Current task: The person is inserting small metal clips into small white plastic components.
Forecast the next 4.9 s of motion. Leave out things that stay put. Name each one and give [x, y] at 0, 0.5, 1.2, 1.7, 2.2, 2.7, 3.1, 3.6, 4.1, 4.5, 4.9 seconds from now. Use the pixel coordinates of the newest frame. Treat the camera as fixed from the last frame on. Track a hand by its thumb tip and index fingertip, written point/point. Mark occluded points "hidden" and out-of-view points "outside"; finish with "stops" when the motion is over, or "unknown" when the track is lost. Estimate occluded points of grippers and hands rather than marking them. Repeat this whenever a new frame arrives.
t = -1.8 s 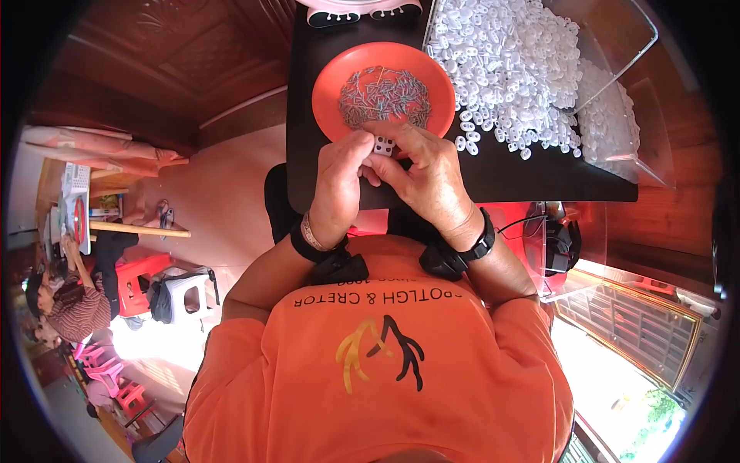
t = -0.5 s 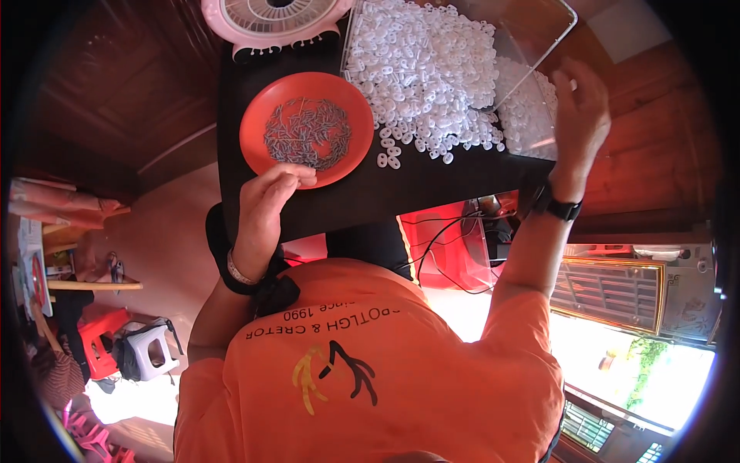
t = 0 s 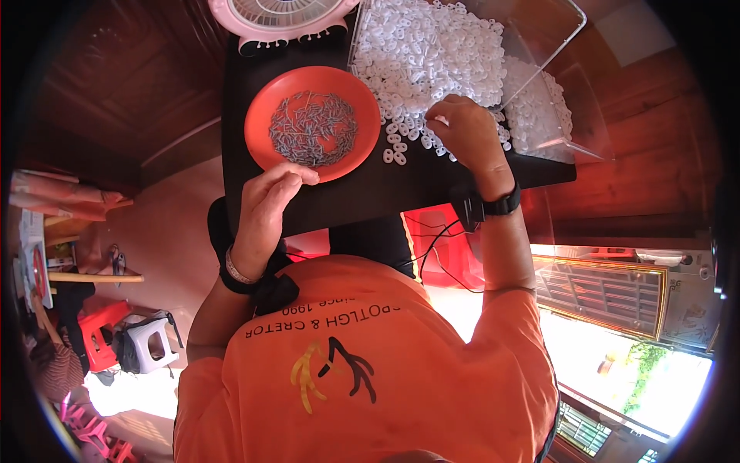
small white plastic component: hidden hidden [393, 125] [313, 166] [300, 201] [288, 191] [283, 188] [289, 186] [291, 169] [316, 151] [316, 143]
left hand: [295, 175]/[312, 178] [298, 174]/[314, 179] [317, 170]/[336, 169] [305, 171]/[311, 190] [288, 204]/[277, 214] [280, 192]/[284, 209] [280, 192]/[280, 205] [285, 190]/[287, 202] [286, 172]/[293, 187] [312, 155]/[311, 150] [311, 152]/[314, 147]
right hand: [436, 118]/[435, 119] [437, 127]/[432, 124] [400, 127]/[395, 125] [328, 167]/[324, 162] [310, 206]/[312, 200] [313, 184]/[314, 177] [324, 149]/[330, 143] [324, 147]/[326, 142] [325, 121]/[331, 120] [314, 116]/[323, 127] [309, 124]/[311, 138]

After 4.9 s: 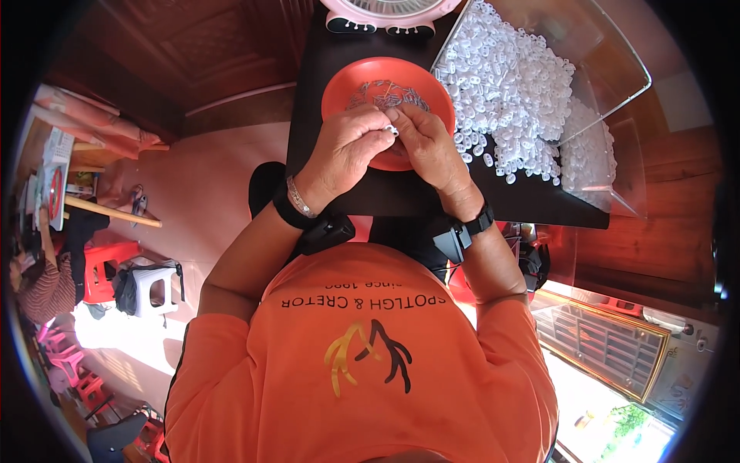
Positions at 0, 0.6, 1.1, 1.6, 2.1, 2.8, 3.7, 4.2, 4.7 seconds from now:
small white plastic component: [392, 131] [405, 124] [406, 128] [368, 103] [392, 141] [377, 154] [374, 172] [382, 163] [387, 163]
small metal pin: hidden hidden hidden hidden [397, 134] [383, 150] [386, 156] [388, 159] [394, 159]
left hand: [385, 138]/[388, 135] [400, 136]/[397, 140] [402, 138]/[397, 140] [367, 104]/[361, 116] [387, 140]/[383, 159] [374, 156]/[366, 172] [371, 168]/[357, 185] [381, 163]/[369, 181] [383, 162]/[376, 181]
right hand: [389, 112]/[385, 126] [408, 113]/[407, 126] [407, 116]/[402, 127] [411, 111]/[411, 117] [406, 137]/[401, 143] [392, 147]/[392, 151] [434, 142]/[434, 137] [468, 152]/[468, 146] [464, 148]/[464, 139]

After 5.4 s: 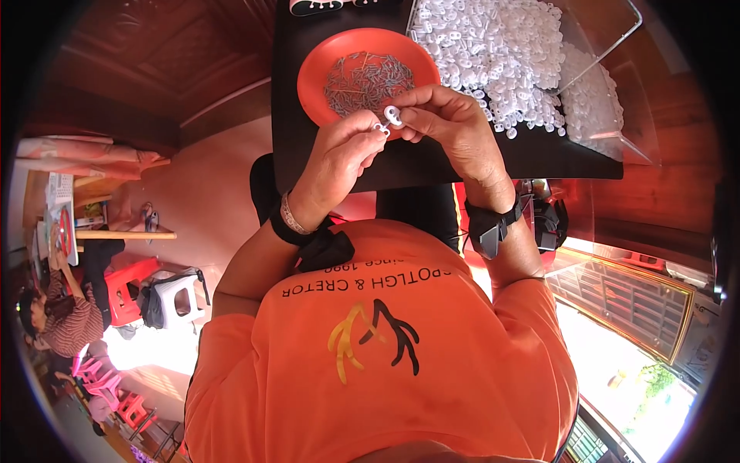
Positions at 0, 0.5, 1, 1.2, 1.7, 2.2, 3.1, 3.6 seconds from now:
small white plastic component: [382, 130] [380, 132] [381, 136] [381, 141] [378, 140] [368, 143] hidden hidden
white oval two-hole plastic cap: [393, 116] [382, 124] [382, 127] [383, 134] [379, 135] [371, 140] hidden hidden
left hand: [379, 132]/[377, 149] [380, 135]/[376, 152] [376, 129]/[387, 142] [370, 128]/[384, 145] [359, 127]/[382, 141] [350, 134]/[372, 148] [338, 122]/[361, 132] [345, 128]/[365, 139]
right hand: [406, 114]/[395, 104] [396, 126]/[388, 116] [383, 148]/[386, 122] [384, 152]/[383, 123] [372, 150]/[373, 122] [365, 150]/[368, 131] [529, 84]/[529, 77] [464, 59]/[468, 49]

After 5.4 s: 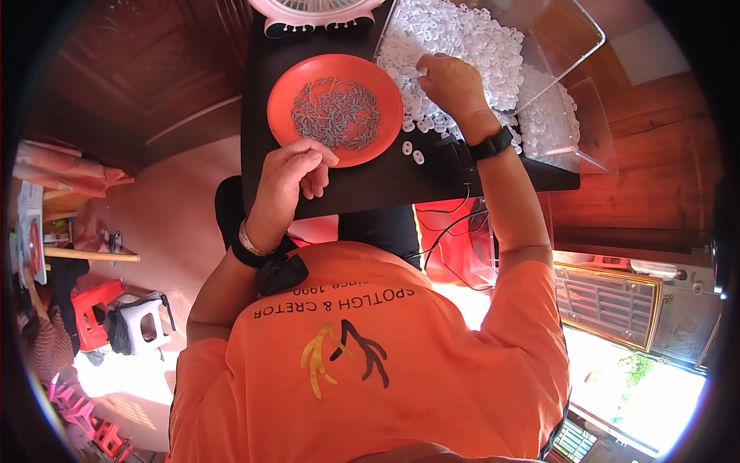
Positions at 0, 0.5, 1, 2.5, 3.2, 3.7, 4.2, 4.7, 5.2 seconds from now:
orange plate of metal pins: [335, 110] [335, 110] [335, 110] [315, 128] stops
small white plastic component: hidden hidden hidden hidden hidden hidden [436, 103] [339, 145] [320, 163]
right hand: [424, 72]/[425, 72] [418, 80]/[421, 83] [418, 77]/[423, 77] [426, 102]/[426, 102] [429, 101]/[429, 96] [437, 99]/[434, 96] [434, 103]/[438, 102] [352, 145]/[348, 145] [327, 170]/[330, 169]

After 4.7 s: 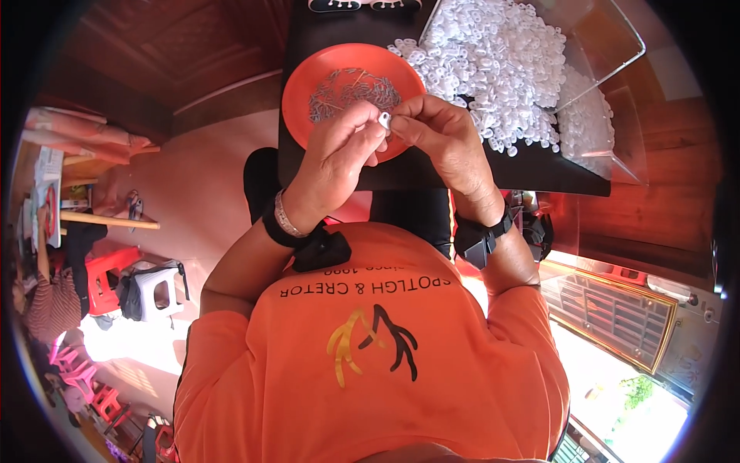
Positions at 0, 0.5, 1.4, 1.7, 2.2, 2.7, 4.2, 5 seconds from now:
small white plastic component: [384, 119] [362, 136] [308, 131] [314, 132] [313, 133] [324, 128] [350, 125] [350, 127]
left hand: [381, 126]/[384, 132] [359, 141]/[357, 151] [304, 134]/[310, 147] [310, 132]/[316, 147] [311, 132]/[316, 148] [320, 129]/[325, 143] [350, 128]/[346, 139] [348, 130]/[346, 140]
right hand: [397, 121]/[392, 122] [369, 144]/[371, 144] [368, 127]/[373, 119] [365, 130]/[368, 122] [358, 132]/[360, 123] [367, 99]/[358, 85] [360, 117]/[363, 119] [362, 120]/[364, 123]

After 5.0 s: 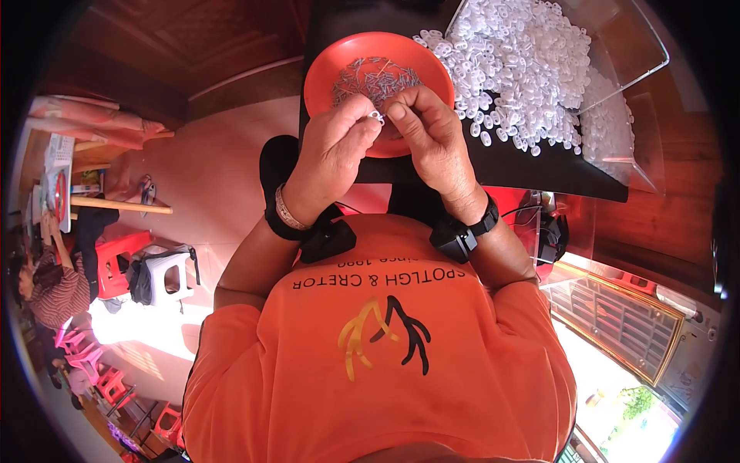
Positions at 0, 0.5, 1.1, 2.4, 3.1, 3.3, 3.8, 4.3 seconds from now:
small white plastic component: [377, 117] [370, 122] [375, 123] [375, 133] [379, 124] [389, 132] [385, 122] [391, 128]
small metal pin: [384, 113] [375, 117] [381, 118] [379, 127] [386, 117] [395, 127] [392, 115] [397, 121]
white oval two-hole plastic cap: hidden hidden hidden [392, 122] [401, 118] [398, 126] [409, 110] [406, 114]
left hand: [375, 120]/[372, 131] [371, 128]/[364, 135] [373, 122]/[370, 139] [365, 130]/[381, 141] [376, 123]/[377, 136] [382, 131]/[388, 143] [382, 122]/[383, 136] [389, 130]/[385, 142]
right hand: [390, 110]/[392, 114] [382, 119]/[386, 121] [421, 125]/[422, 114] [406, 119]/[403, 115] [411, 121]/[406, 110] [405, 127]/[398, 117] [418, 112]/[416, 97] [419, 116]/[411, 105]

